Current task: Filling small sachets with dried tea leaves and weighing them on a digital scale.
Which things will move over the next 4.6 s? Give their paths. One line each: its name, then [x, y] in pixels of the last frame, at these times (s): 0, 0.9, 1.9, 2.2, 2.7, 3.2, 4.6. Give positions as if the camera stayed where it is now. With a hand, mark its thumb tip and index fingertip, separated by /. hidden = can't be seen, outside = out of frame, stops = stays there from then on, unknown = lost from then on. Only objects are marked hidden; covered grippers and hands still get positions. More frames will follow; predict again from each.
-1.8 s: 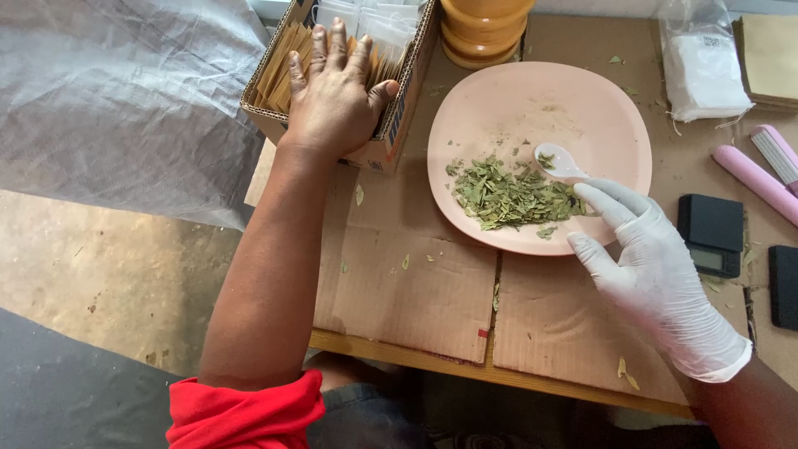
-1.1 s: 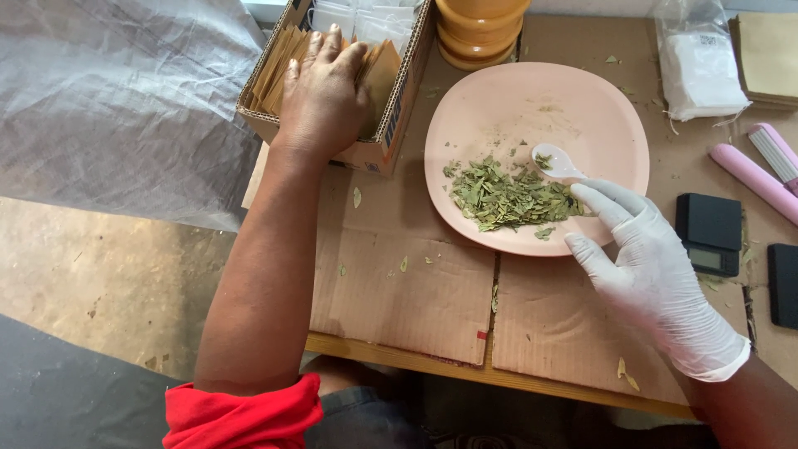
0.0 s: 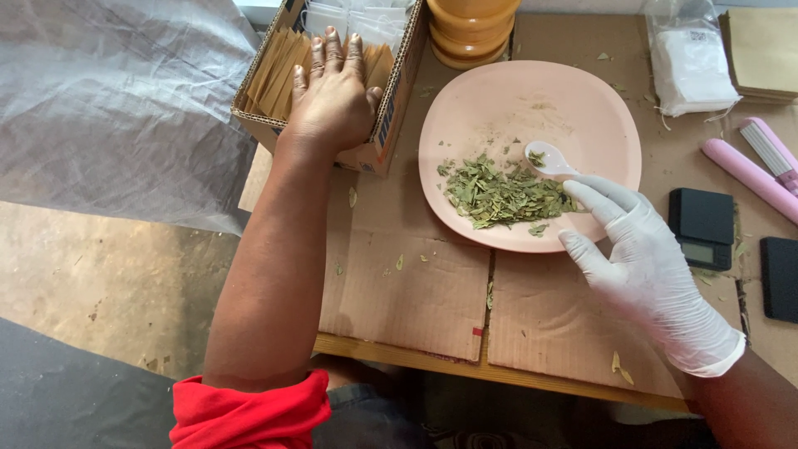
left hand: [375, 86]/[352, 33] [372, 77]/[341, 42] [332, 73]/[304, 39] [321, 73]/[320, 35] [361, 58]/[311, 31] [337, 65]/[285, 46] [347, 13]/[299, 50]
right hand: [567, 234]/[566, 184] [576, 232]/[575, 181] [581, 233]/[577, 178] [581, 232]/[576, 178] [578, 232]/[577, 179] [577, 234]/[578, 180] [590, 224]/[581, 172]

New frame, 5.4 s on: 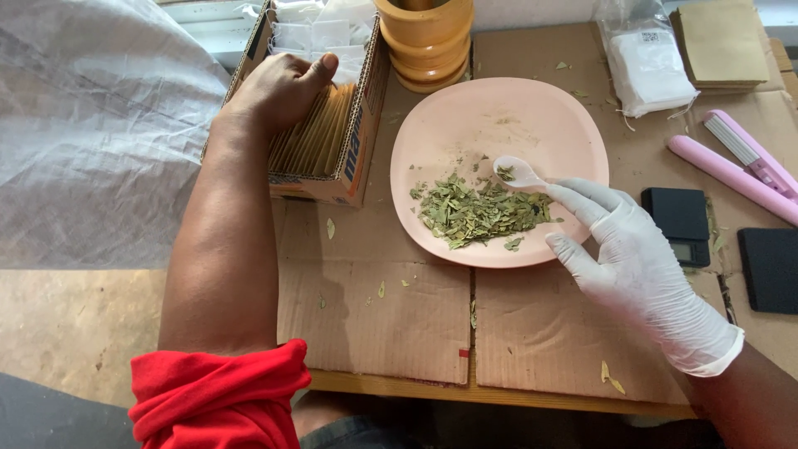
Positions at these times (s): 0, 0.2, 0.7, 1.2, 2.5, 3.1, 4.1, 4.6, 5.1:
white tea sachet with drawstring: hidden hidden hidden hidden hidden hidden hidden [336, 61] [322, 17]
left hand: [334, 57]/[295, 99] [349, 64]/[302, 88] [358, 85]/[322, 100] [360, 88]/[352, 100] [300, 55]/[306, 44] [336, 92]/[337, 72] [337, 92]/[341, 80] [317, 58]/[323, 52] outside
right hand: [554, 237]/[545, 186] [548, 237]/[541, 185] [535, 230]/[530, 181] [536, 232]/[529, 181] [563, 239]/[559, 184] stops

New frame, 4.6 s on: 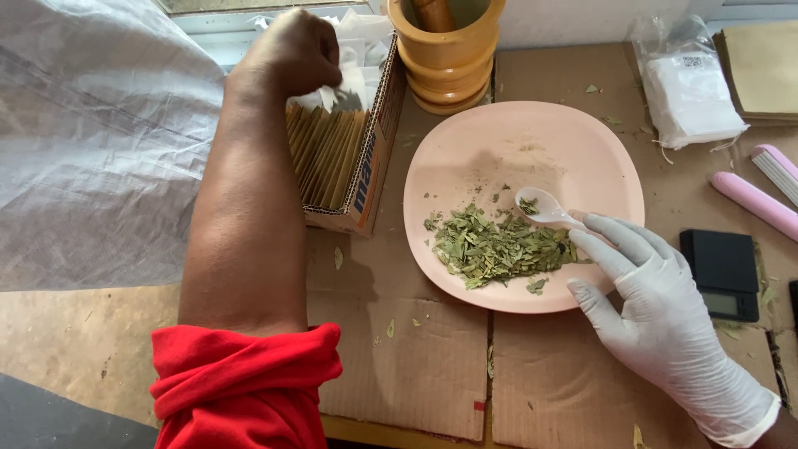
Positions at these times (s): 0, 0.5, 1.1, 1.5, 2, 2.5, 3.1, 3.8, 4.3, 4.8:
white tea sachet with drawstring: [345, 85] [331, 43] [518, 266] [546, 310] [542, 309] [543, 312] [528, 307] [528, 307] [568, 324] [573, 333]
left hand: [325, 82]/[332, 75] [305, 24]/outside [510, 251]/[505, 217] [551, 311]/[526, 261] [525, 309]/[523, 282] [533, 310]/[538, 297] [511, 308]/[511, 301] [516, 311]/[513, 298] [544, 322]/[542, 308] [567, 325]/[563, 318]
right hand: [579, 283]/[569, 226] [583, 281]/[576, 227] [596, 309]/[611, 240] [568, 305]/[576, 264] [553, 303]/[544, 266] [563, 324]/[554, 290] outside/[750, 260] [782, 299]/[754, 263] [626, 350]/[610, 312] [609, 344]/[592, 334]

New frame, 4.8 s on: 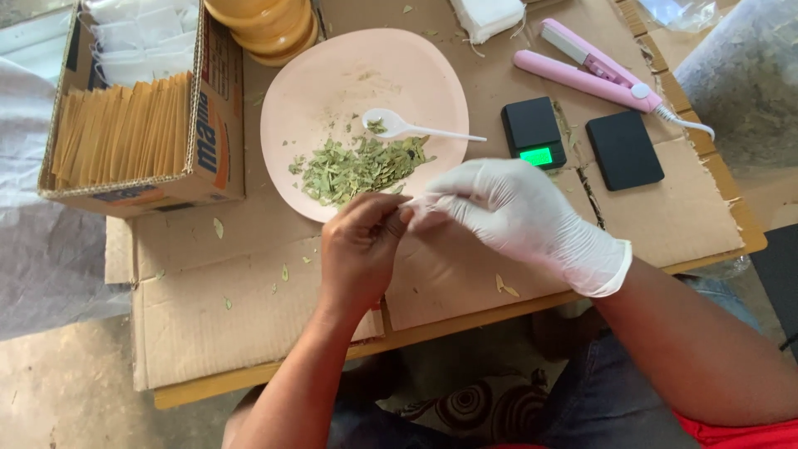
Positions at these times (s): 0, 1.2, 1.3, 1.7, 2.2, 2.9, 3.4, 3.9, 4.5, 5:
white tea sachet with drawstring: [424, 212] [538, 103] [539, 107] [532, 113] [527, 120] stops
left hand: [408, 203]/[407, 200] [406, 218]/[406, 209] [407, 218]/[408, 210] [409, 221]/[411, 215] stops
right hand: [436, 203]/[421, 199] [559, 88]/[558, 105] [561, 93]/[590, 112] [571, 103]/[563, 108] [574, 93]/[559, 79] [580, 91]/[566, 77] [578, 95]/[565, 84] [567, 101]/[561, 89] [559, 115]/[559, 108] [561, 118]/[551, 99]

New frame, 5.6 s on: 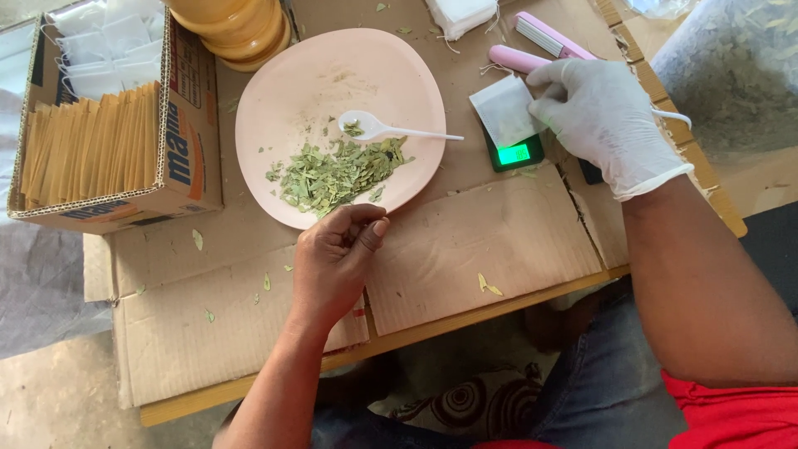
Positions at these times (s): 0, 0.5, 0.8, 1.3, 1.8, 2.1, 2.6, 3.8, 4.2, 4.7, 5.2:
white tea sachet with drawstring: [506, 111] [456, 95] [396, 181] [408, 199] [422, 215] [420, 217] [417, 210] [413, 218] [398, 217] [409, 217] [414, 209]
left hand: [383, 224]/[383, 217] [399, 210]/[395, 178] [378, 199]/[370, 167] [384, 204]/[386, 204] [404, 217]/[405, 202] [393, 208]/[392, 204] [407, 220]/[396, 196] [403, 220]/[392, 208] [412, 226]/[386, 186] [409, 231]/[393, 193] [408, 229]/[401, 202]
right hand: [542, 107]/[526, 92] [487, 103]/[486, 69] [431, 185]/[417, 159] [419, 189]/[410, 177] [430, 204]/[412, 185] [425, 202]/[405, 181] [409, 211]/[393, 177] [415, 207]/[402, 192] [417, 209]/[411, 205] [422, 210]/[411, 203] [429, 199]/[405, 149]

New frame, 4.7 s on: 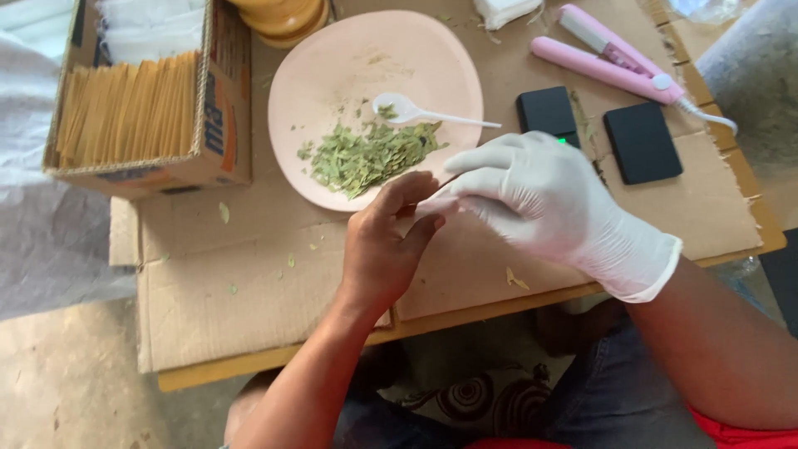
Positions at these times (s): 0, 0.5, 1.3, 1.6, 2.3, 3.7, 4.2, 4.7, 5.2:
white tea sachet with drawstring: [440, 203] [446, 195] [549, 90] [546, 97] [545, 102] [545, 102] [545, 102] [543, 101] [428, 153]
left hand: [439, 218]/[427, 177] [437, 215]/[433, 188] [427, 208]/[420, 184] [427, 208]/[420, 184] [424, 208]/[418, 186] [426, 209]/[421, 190] [426, 209]/[421, 189] [422, 211]/[417, 190] [427, 195]/[382, 142]
right hand: [459, 196]/[448, 187] [467, 185]/[447, 132] [576, 80]/[559, 72] [577, 86]/[546, 55] [590, 80]/[585, 93] [626, 57]/[629, 27] [587, 80]/[564, 56] [576, 77]/[555, 60] [455, 131]/[448, 90]

